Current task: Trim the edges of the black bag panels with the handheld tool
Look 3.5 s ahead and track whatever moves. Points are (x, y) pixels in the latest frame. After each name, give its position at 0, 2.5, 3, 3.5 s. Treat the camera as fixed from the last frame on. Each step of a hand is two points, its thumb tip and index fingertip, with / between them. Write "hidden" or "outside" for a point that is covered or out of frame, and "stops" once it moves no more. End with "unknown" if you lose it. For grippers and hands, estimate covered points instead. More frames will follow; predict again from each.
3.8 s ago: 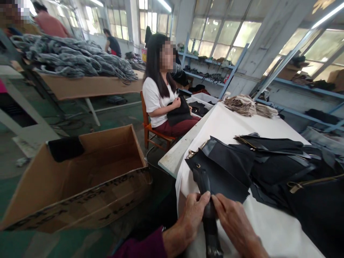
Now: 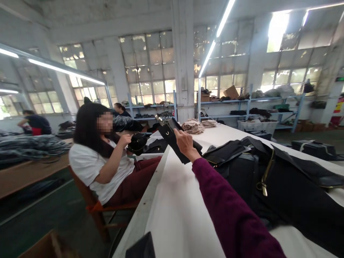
black zippered bag panel: (176, 140) (176, 159) stops
black zippered bag panel: (228, 156) (221, 184) (217, 195) (214, 201)
right hand: (174, 139)/(175, 134) (216, 205)/(216, 208) (204, 220)/(200, 224) (206, 230)/(207, 234)

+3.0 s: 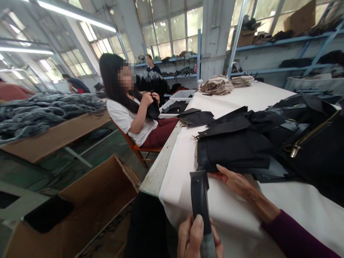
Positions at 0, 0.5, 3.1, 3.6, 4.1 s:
black handheld trimmer: hidden (193, 208) hidden hidden (173, 207)
black zippered bag panel: (234, 149) (230, 153) (209, 184) (209, 172) (205, 173)
right hand: (216, 164)/(212, 166) (217, 170)/(217, 173) (194, 158)/(192, 165) (193, 162)/(189, 168) (191, 171)/(188, 174)

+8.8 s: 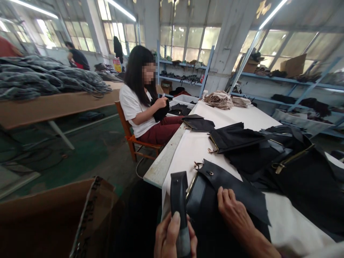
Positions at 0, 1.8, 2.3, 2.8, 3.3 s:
black handheld trimmer: (180, 215) hidden hidden (176, 219) (184, 221)
black zippered bag panel: (226, 204) (214, 206) (247, 182) (219, 173) (217, 174)
right hand: (231, 201)/(218, 191) (222, 183)/(222, 187) (279, 150)/(277, 150) (207, 191)/(202, 186) (208, 206)/(203, 204)

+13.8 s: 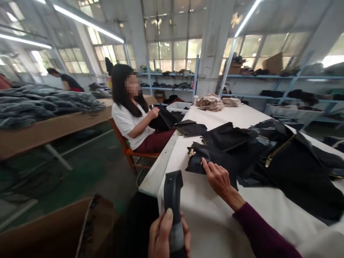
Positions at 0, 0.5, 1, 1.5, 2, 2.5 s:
black handheld trimmer: (174, 214) (179, 216) (177, 206) (196, 207) (219, 206) (209, 202)
black zippered bag panel: (215, 163) (212, 166) (206, 167) (202, 170) stops
left hand: (172, 206)/(184, 219) (175, 202)/(188, 217) (175, 196)/(183, 204) (197, 199)/(206, 219) (220, 200)/(228, 221) (211, 197)/(219, 213)
right hand: (207, 168)/(203, 162) (206, 175)/(199, 165) (197, 183)/(192, 173) (225, 171)/(225, 171) (222, 178)/(224, 184) (223, 178)/(224, 186)

